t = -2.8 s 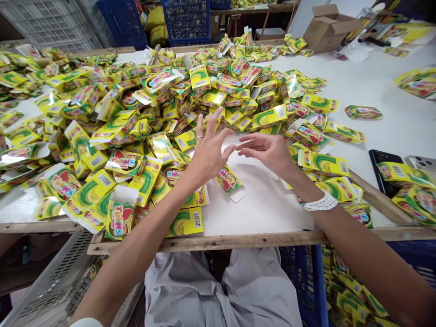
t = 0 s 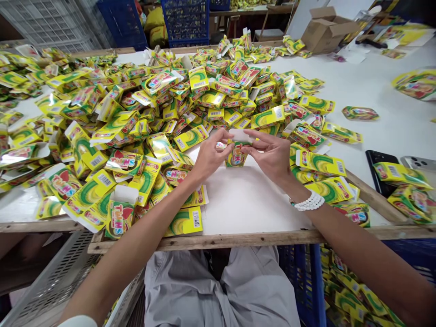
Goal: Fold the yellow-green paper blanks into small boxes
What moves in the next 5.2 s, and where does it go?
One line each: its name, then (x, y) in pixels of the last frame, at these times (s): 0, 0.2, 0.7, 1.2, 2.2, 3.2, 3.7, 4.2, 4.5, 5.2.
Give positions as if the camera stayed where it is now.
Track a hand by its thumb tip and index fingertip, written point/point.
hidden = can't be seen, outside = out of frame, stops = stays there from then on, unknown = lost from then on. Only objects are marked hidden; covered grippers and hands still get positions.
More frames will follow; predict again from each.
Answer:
left hand: (235, 145)/(234, 141) (237, 144)/(233, 141) (249, 147)/(239, 152) (251, 149)/(243, 154) (247, 147)/(243, 146) (245, 146)/(236, 140) (239, 145)/(240, 137) (241, 147)/(237, 138) (242, 144)/(236, 140) (243, 150)/(244, 144)
right hand: (239, 147)/(242, 131) (239, 148)/(240, 138) (248, 138)/(247, 130) (248, 134)/(248, 140) (241, 145)/(242, 143) (244, 141)/(244, 136) (251, 134)/(250, 137) (244, 142)/(245, 136) (244, 142)/(246, 142) (246, 141)/(242, 138)

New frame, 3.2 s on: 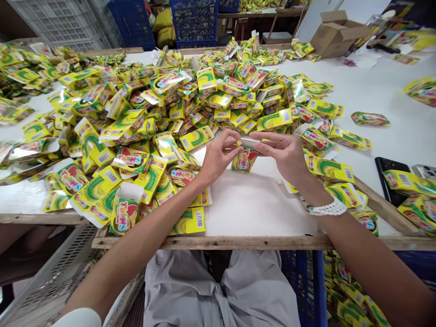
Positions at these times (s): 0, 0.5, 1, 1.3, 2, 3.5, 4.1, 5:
left hand: (251, 148)/(242, 142) (245, 147)/(246, 139) (246, 149)/(243, 140) (248, 146)/(241, 141) (249, 152)/(250, 146) (250, 151)/(245, 147) (248, 157)/(246, 152) (251, 155)/(246, 151)
right hand: (250, 143)/(250, 138) (257, 136)/(256, 139) (249, 144)/(251, 138) (249, 144)/(251, 144) (252, 143)/(248, 140) (247, 149)/(246, 148) (246, 156)/(242, 155) (249, 153)/(244, 153)

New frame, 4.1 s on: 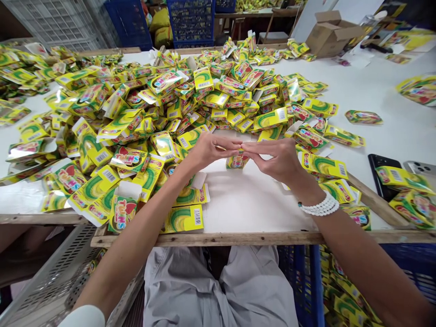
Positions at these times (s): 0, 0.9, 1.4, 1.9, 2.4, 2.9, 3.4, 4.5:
right hand: (243, 154)/(239, 153) (245, 151)/(241, 151) (246, 154)/(240, 151) (246, 153)/(239, 151) (244, 155)/(240, 152) (243, 154)/(242, 150) (246, 143)/(248, 137) unknown

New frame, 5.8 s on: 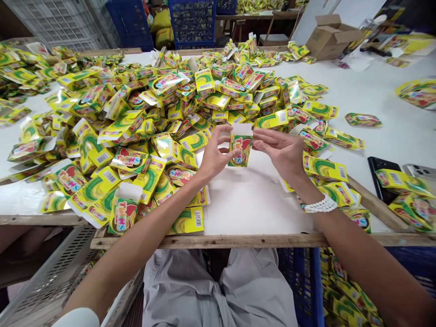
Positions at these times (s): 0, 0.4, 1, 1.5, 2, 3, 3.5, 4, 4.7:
yellow-green paper box: (240, 147) (240, 154) (248, 153) (243, 154) (240, 157) (239, 158) hidden hidden hidden
yellow-green paper box: (196, 141) (196, 141) (196, 141) (196, 141) (196, 141) (196, 141) (202, 147) (232, 145) (248, 153)
left hand: (249, 147)/(233, 131) (249, 152)/(239, 145) (246, 157)/(246, 143) (251, 148)/(250, 144) (250, 149)/(238, 151) (238, 144)/(241, 144) (209, 151)/(214, 141) (241, 142)/(238, 125) (249, 148)/(245, 134)
right hand: (251, 141)/(253, 131) (244, 147)/(246, 141) (258, 133)/(257, 138) (249, 141)/(248, 141) (246, 145)/(244, 147) (243, 152)/(242, 147) (280, 132)/(279, 122) (234, 159)/(237, 130) (247, 142)/(255, 136)

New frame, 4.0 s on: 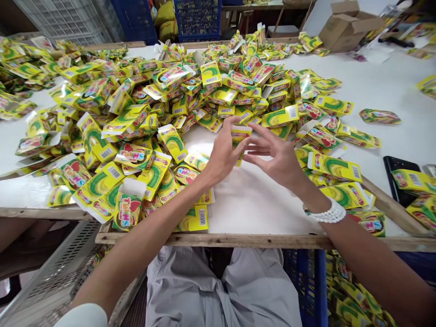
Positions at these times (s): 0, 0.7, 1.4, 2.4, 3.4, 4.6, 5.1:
yellow-green paper box: (240, 142) (257, 150) (267, 154) (254, 147) (253, 152) (251, 157) (257, 151)
left hand: (249, 139)/(245, 121) (257, 146)/(252, 131) (270, 153)/(266, 148) (260, 155)/(251, 127) unknown
right hand: (240, 156)/(244, 126) (255, 139)/(263, 133) (267, 137)/(268, 134) (257, 145)/(260, 135) (260, 136)/(261, 135) (257, 150)/(254, 149) (259, 146)/(263, 149)

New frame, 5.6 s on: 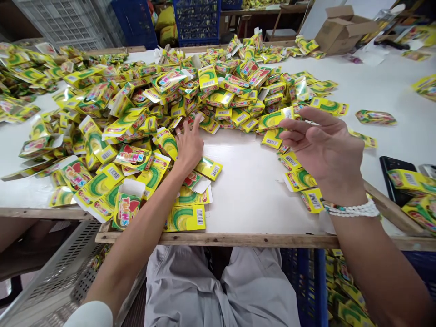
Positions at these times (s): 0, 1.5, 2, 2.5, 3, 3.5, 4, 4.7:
yellow-green paper box: (190, 123) (255, 136) (243, 153) (247, 147) (251, 153) (249, 153) (248, 155) (246, 158)
left hand: (200, 139)/(202, 116) (256, 144)/(247, 133) (248, 131)/(231, 124) (250, 145)/(246, 130) (249, 153)/(251, 146) (251, 147)/(249, 139) (249, 144)/(252, 143) (250, 146)/(252, 146)
right hand: (297, 131)/(299, 112) (263, 133)/(272, 124) (243, 151)/(249, 139) (245, 145)/(253, 135) (258, 133)/(260, 133) (252, 140)/(254, 137) (251, 143)/(253, 140) (250, 153)/(244, 145)

